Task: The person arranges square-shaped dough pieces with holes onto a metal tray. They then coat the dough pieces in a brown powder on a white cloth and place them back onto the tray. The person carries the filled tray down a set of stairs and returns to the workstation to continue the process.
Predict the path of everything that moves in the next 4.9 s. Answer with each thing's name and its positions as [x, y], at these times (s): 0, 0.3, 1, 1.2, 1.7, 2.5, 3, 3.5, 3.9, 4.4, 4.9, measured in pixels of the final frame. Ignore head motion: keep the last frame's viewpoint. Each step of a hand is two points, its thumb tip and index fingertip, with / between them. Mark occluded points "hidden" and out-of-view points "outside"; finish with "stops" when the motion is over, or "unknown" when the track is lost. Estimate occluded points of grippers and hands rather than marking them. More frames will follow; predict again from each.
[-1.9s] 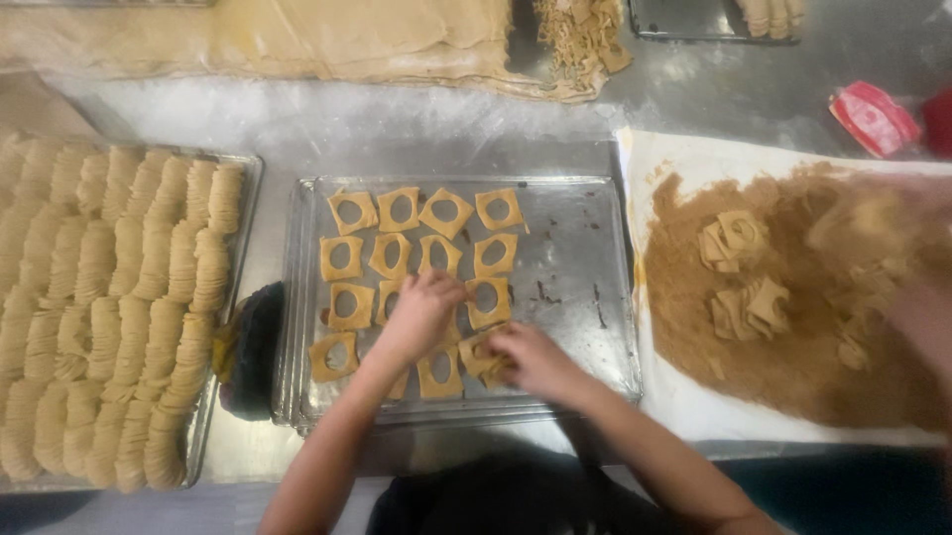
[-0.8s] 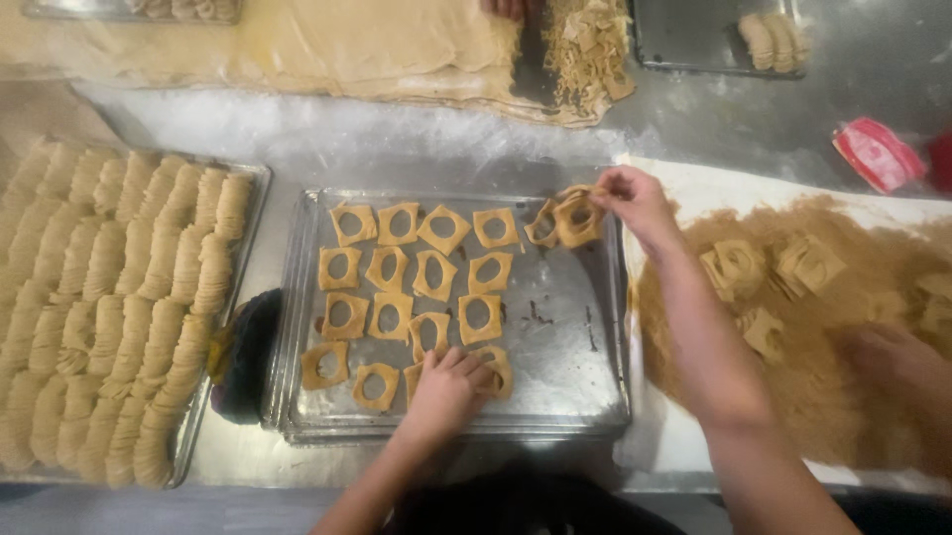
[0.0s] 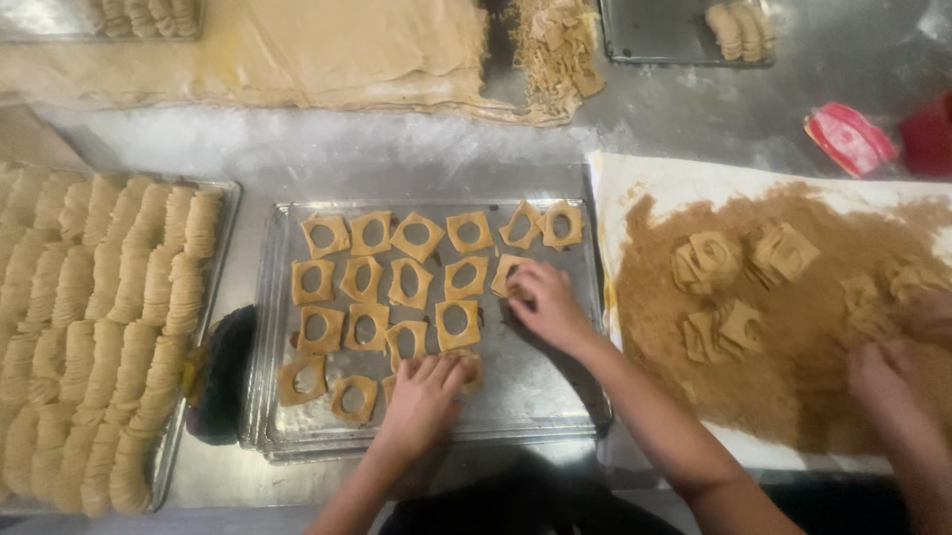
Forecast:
square dough piece with hole: [466, 372] [466, 372] [463, 384] [470, 385] [461, 356] [511, 379] stops
small bunch of square dough pieces: [705, 262] [705, 262] [705, 262] [705, 262] [705, 262] [705, 262] [708, 255] [701, 244] [621, 266] [556, 245] [562, 320]
left hand: [451, 397]/[465, 365] [461, 395]/[464, 373] [459, 395]/[458, 388] [464, 388]/[462, 381] [450, 344]/[447, 342] [494, 396]/[496, 386] [523, 393]/[526, 382] [521, 267]/[525, 250] [516, 275]/[521, 257] [550, 290]/[548, 265] [543, 295]/[560, 278]
right hand: [510, 304]/[509, 291] [558, 243]/[559, 233] [493, 372]/[494, 360] [471, 393]/[478, 379] [471, 375]/[471, 360] [550, 382]/[552, 377] [689, 258]/[713, 238] [709, 233]/[722, 211] [624, 266]/[619, 240] [580, 234]/[581, 220] [566, 303]/[567, 294]

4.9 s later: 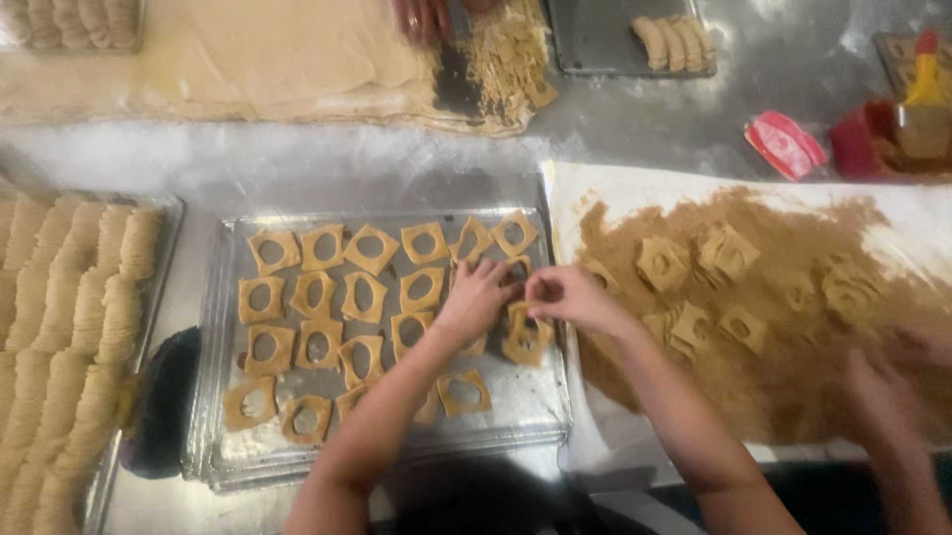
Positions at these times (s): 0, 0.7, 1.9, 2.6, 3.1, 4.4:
metal baking tray: [390, 336] [390, 336] [390, 336] [390, 336] [390, 336] [428, 352]
dark green and yellow pot holder: [161, 404] [161, 404] [244, 414] [584, 434] [580, 426] [592, 495]
small bunch of square dough pieces: [525, 333] [526, 330] [537, 370] stops
left hand: [508, 309]/[523, 292] [465, 295]/[478, 262] [236, 424]/[209, 387] [426, 530]/[439, 504] [362, 496]/[373, 471] [345, 487]/[356, 457]
right hand: [528, 316]/[529, 307] [534, 353]/[530, 334] [403, 422]/[393, 385] [602, 424]/[626, 421] [575, 425]/[611, 423] [608, 471]/[601, 467]

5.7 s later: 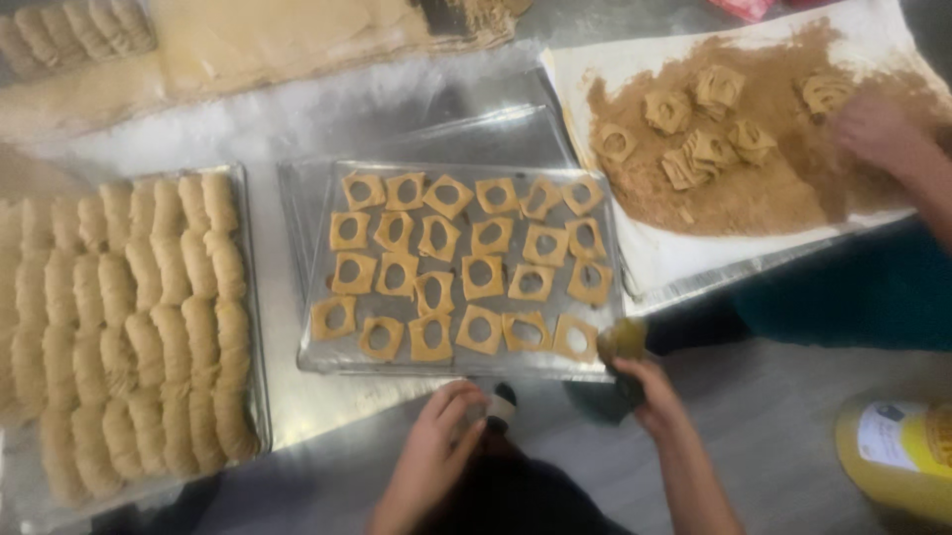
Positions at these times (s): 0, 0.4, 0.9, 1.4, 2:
metal baking tray: [464, 270] [470, 293] [527, 352] outside outside
dark green and yellow pot holder: [616, 369] [605, 378] [674, 404] [475, 464] [104, 533]
left hand: [481, 425]/[483, 400] [547, 507]/[544, 483] outside outside outside
right hand: [621, 361]/[613, 355] [608, 372]/[594, 374] [679, 405]/[663, 397] [482, 461]/[458, 449] [94, 523]/[83, 526]

